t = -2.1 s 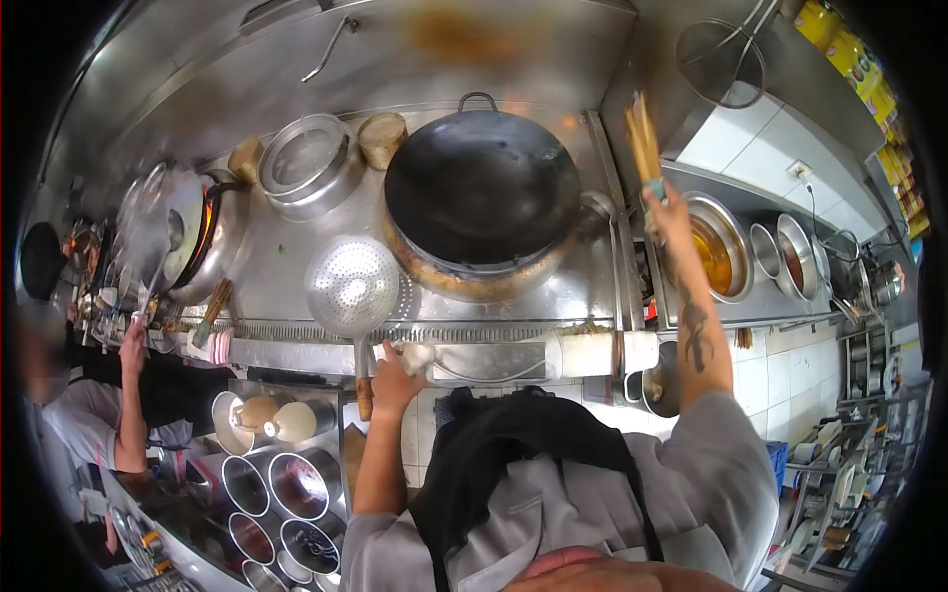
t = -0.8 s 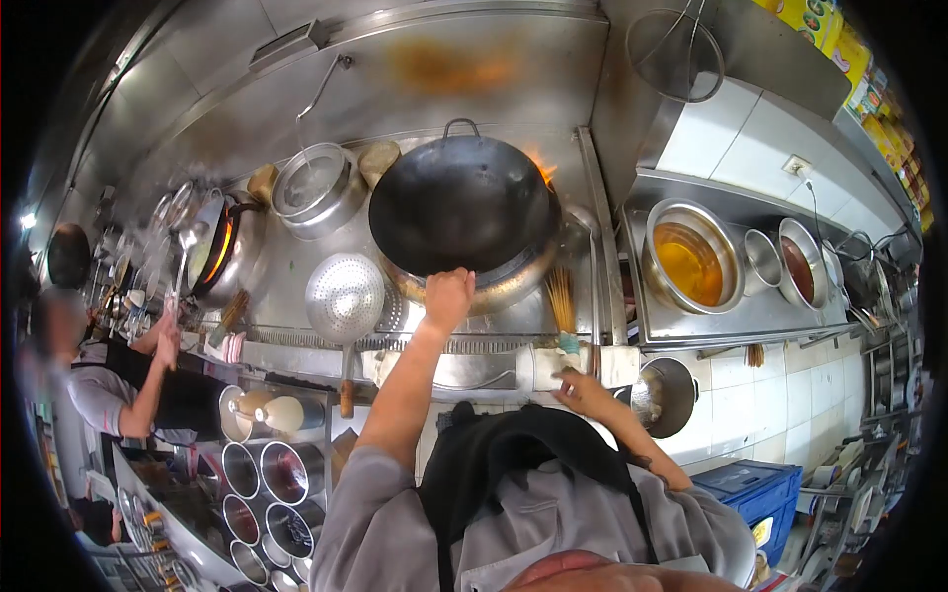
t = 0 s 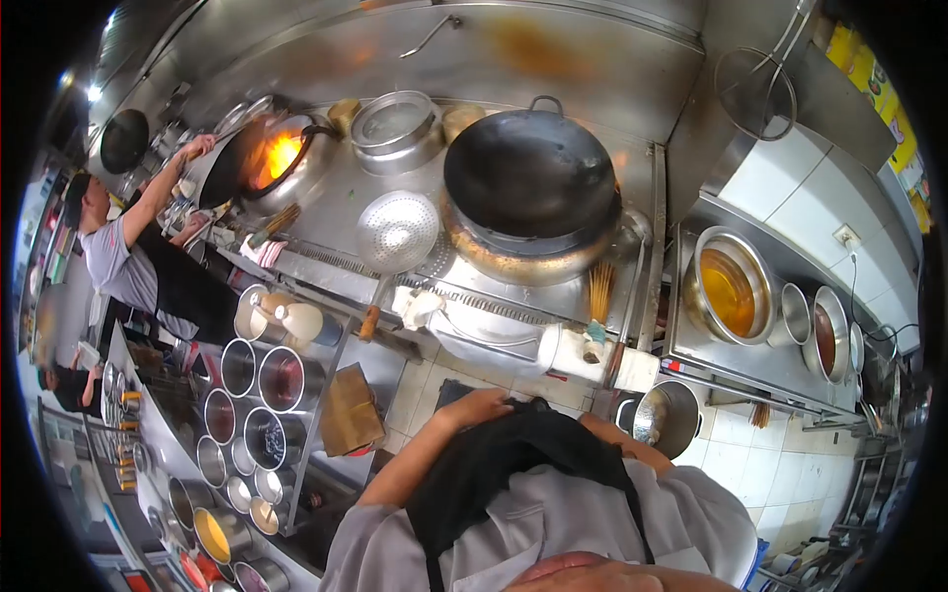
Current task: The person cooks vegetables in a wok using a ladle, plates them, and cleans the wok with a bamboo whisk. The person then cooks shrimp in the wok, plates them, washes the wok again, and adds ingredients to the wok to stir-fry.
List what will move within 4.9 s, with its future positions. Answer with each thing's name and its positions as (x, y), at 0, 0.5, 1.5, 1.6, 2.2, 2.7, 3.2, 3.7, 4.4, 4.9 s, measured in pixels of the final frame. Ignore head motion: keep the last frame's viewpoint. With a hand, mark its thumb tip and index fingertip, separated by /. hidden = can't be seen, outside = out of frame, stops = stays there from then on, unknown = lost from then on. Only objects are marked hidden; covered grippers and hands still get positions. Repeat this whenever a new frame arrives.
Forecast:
left hand: (506, 408)/(505, 394) (416, 527)/(416, 531) (497, 538)/(503, 542) (490, 538)/(497, 541) (477, 544)/(481, 545) outside outside outside outside outside
right hand: (580, 434)/(583, 435) (545, 421)/(553, 423) (522, 391)/(523, 386) (524, 391)/(525, 386) (533, 392)/(534, 386) (494, 406)/(496, 399) (316, 584)/(310, 579) outside outside outside

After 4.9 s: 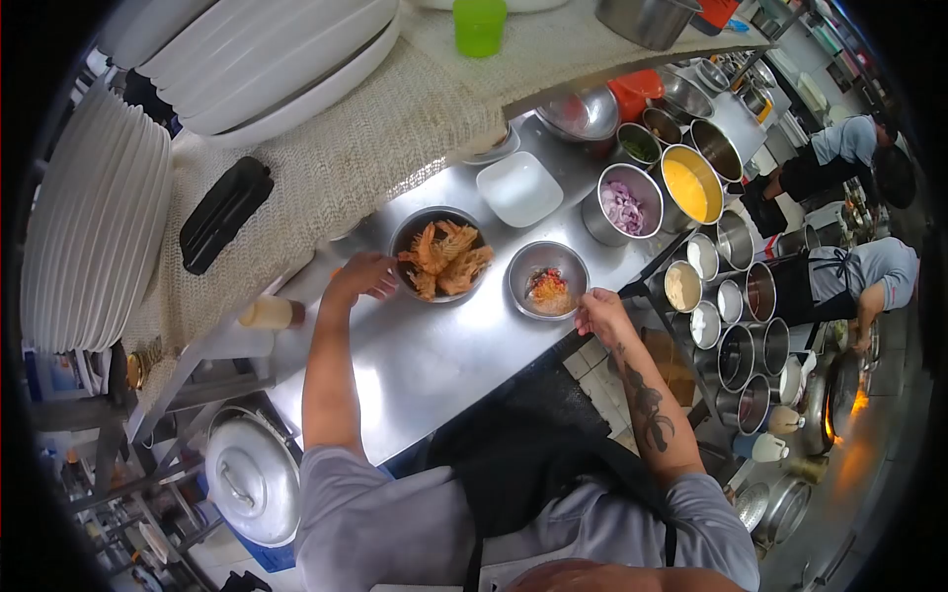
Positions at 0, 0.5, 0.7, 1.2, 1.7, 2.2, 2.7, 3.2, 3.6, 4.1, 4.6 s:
small steel seasoning bowl: (547, 280) (563, 298) (664, 361) outside outside outside outside (736, 579) (668, 413) (476, 344) hidden
steel shrimp bowl: (440, 255) (439, 259) (447, 268) (662, 393) (741, 478) (759, 561) (745, 591) (731, 561) (656, 407) hidden hidden
batch of fried shrimp: (443, 258) (437, 252) (439, 256) (654, 368) (739, 461) (753, 550) (695, 586) stops
left hand: (393, 257)/(394, 265) (407, 277)/(408, 277) (418, 287)/(418, 287) (625, 401)/(622, 408) (725, 484)/(721, 484) (761, 554)/(757, 550) (745, 583)/(754, 579) (722, 558)/(720, 555) (629, 417)/(629, 420) (560, 355)/(551, 349) (701, 524)/(721, 522)
right hand: (580, 295)/(580, 300) (576, 322)/(566, 329) (652, 391)/(644, 388) outside outside outside outside outside outside outside outside

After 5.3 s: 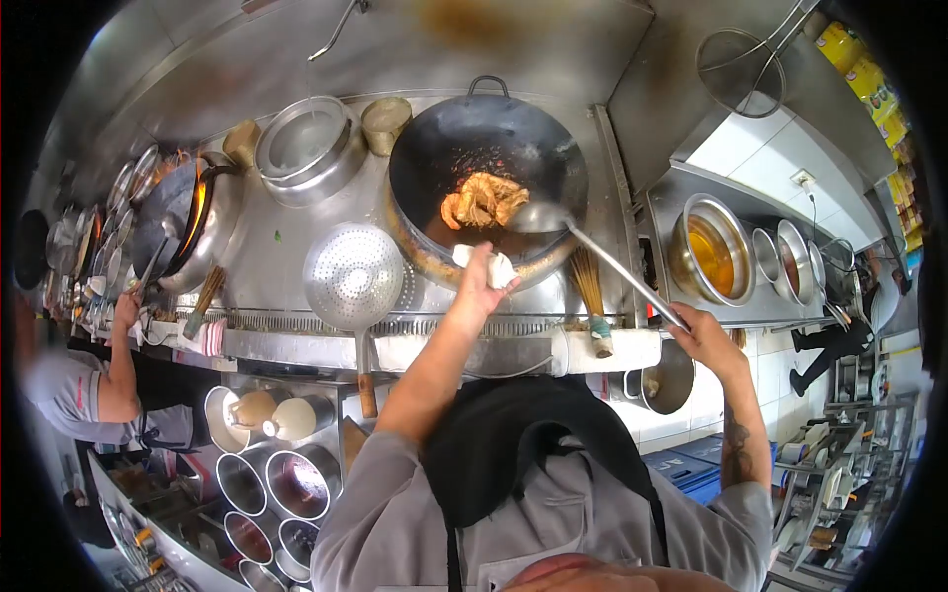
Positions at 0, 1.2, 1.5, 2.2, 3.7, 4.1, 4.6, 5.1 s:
black wok: (487, 175) (490, 215) (492, 218) (494, 216) (517, 197) (622, 302) (712, 479) (710, 524)
long steel ladle: (610, 266) (560, 230) (564, 272) (562, 263) (639, 246) (632, 405) (669, 541) (647, 586)
white cloth: (486, 265) (479, 341) (481, 300) (474, 285) (472, 300) (547, 413) (666, 502) (648, 520)
batch of fried shrimp: (483, 201) (494, 157) (479, 216) (491, 211) (517, 181) (622, 324) (728, 504) (728, 556)
left hand: (482, 243)/(494, 249) (496, 313)/(502, 319) (491, 274)/(494, 278) (484, 267)/(490, 273) (492, 298)/(493, 296) (569, 424)/(572, 422) (676, 508)/(675, 512) (652, 532)/(653, 530)
right hand: (672, 326)/(669, 305) (625, 292)/(624, 277) (651, 325)/(642, 306) (636, 316)/(628, 303) (649, 341)/(662, 317) (655, 473)/(641, 464) (671, 590)/(671, 579) outside

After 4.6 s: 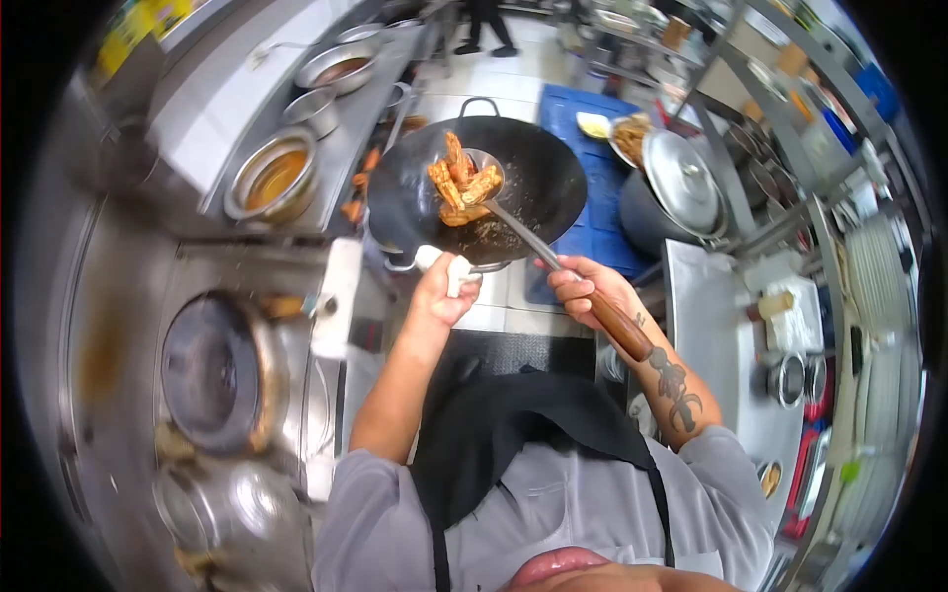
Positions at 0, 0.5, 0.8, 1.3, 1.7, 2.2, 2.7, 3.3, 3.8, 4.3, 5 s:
black wok: (477, 189) (558, 178) (590, 218) (664, 279) (700, 333) (721, 365) (726, 377) (779, 398) (802, 403) (734, 363) (279, 264)
long steel ladle: (536, 247) (610, 253) (599, 291) (699, 411) (735, 517) (719, 528) (742, 522) (753, 479) (751, 524) (760, 474) (385, 221)
white cloth: (447, 268) (503, 271) (520, 258) (583, 290) (627, 339) (660, 370) (669, 373) (727, 402) (754, 414) (676, 373) (291, 396)
batch of fried shrimp: (464, 185) (570, 168) (576, 206) (736, 310) (772, 474) (751, 490) (757, 498) (757, 498) (757, 498) (757, 498) hidden
left hand: (455, 256)/(458, 258) (516, 271)/(517, 268) (535, 257)/(538, 262) (594, 295)/(595, 301) (635, 345)/(635, 350) (666, 377)/(666, 381) (675, 382)/(673, 388) (733, 413)/(731, 414) (758, 426)/(759, 424) (685, 376)/(683, 383) (301, 388)/(308, 388)
right hand: (569, 261)/(544, 265) (628, 283)/(614, 283) (614, 323)/(597, 316) (688, 456)/(683, 429) (710, 539)/(711, 534) (680, 545)/(692, 544) (682, 560)/(706, 556) (717, 542)/(741, 524) (712, 582)/(738, 565) (729, 544)/(750, 526) (484, 290)/(475, 263)

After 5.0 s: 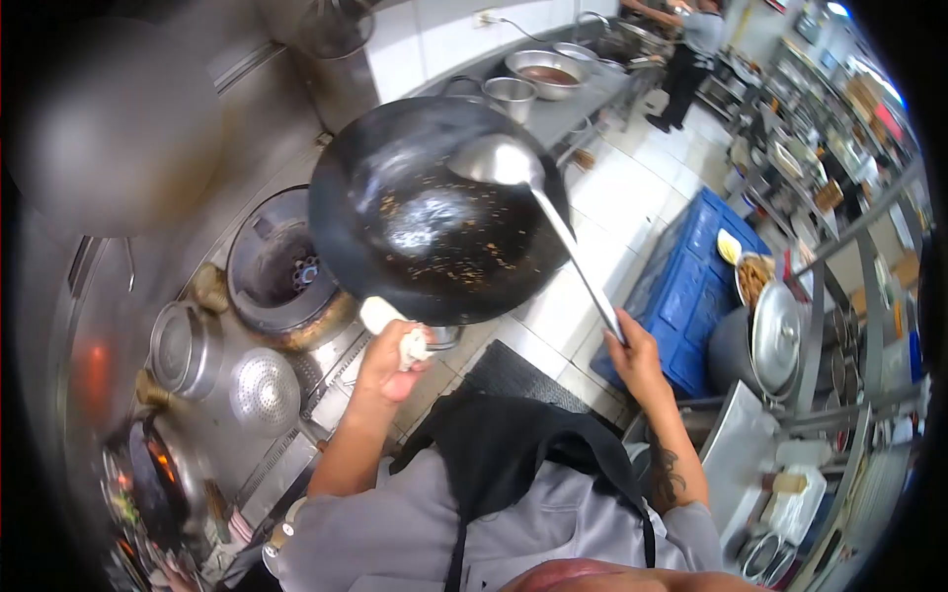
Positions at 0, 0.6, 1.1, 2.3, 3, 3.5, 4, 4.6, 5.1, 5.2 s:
black wok: (438, 210) (291, 253) (280, 254) stops
bamboo whisk: hidden (402, 253) (402, 253) (402, 253) (402, 253) (402, 253) (402, 253) (394, 242) (293, 208) (275, 244)
long steel ladle: (563, 237) (374, 212) (283, 209) (187, 311) (196, 291) (263, 213) (394, 188) (414, 218) stops
white cloth: (397, 329) (306, 313) (307, 302) (461, 496) (466, 497) (433, 476) (439, 477) (417, 478) (434, 477) (427, 479)
left hand: (412, 328)/(419, 331) (303, 297)/(305, 299) (297, 291)/(307, 291) (460, 485)/(462, 489) (453, 483)/(460, 489) (423, 460)/(436, 468) (433, 458)/(446, 468) (415, 459)/(428, 468) (422, 460)/(437, 467) (423, 462)/(437, 468)
right hand: (608, 340)/(614, 315) (443, 280)/(441, 274) (322, 241)/(319, 238) (194, 321)/(198, 320) (201, 271)/(197, 291) (283, 216)/(283, 219) (427, 222)/(419, 206) (418, 266)/(421, 253) (342, 212)/(335, 206) (320, 227)/(304, 220)

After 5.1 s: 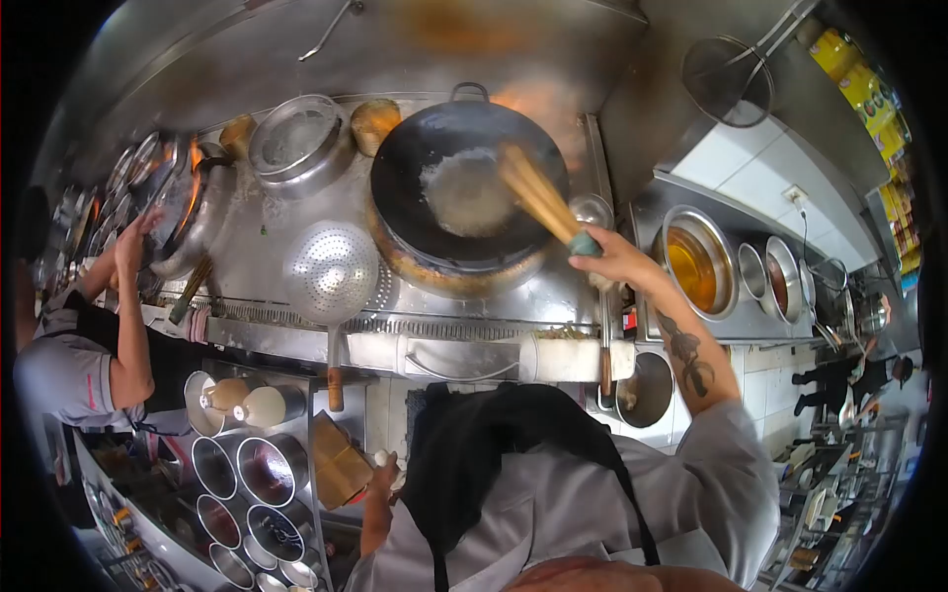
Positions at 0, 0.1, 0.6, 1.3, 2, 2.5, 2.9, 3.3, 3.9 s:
black wok: (470, 182) (470, 182) (470, 182) (470, 182) (470, 182) (470, 182) (470, 184) (463, 191) (450, 213)
bamboo whisk: (550, 207) (495, 214) (460, 193) (497, 168) (502, 219) (427, 210) (581, 208) (587, 318) (604, 256)
white cloth: (388, 468) (382, 463) (397, 495) (360, 466) (333, 447) (389, 366) (462, 269) (435, 271) (403, 298)
left hand: (395, 451)/(397, 461) (393, 453)/(396, 462) (406, 487)/(403, 489) (354, 449)/(373, 452) (305, 433)/(337, 420) (356, 343)/(398, 343) (451, 247)/(470, 256) (450, 264)/(450, 264) (423, 292)/(416, 287)
right hand: (579, 260)/(576, 240) (545, 243)/(538, 217) (485, 211)/(490, 203) (515, 186)/(525, 182) (533, 227)/(536, 218) (455, 229)/(456, 223) (597, 243)/(606, 232) (593, 329)/(581, 336) (603, 285)/(591, 283)

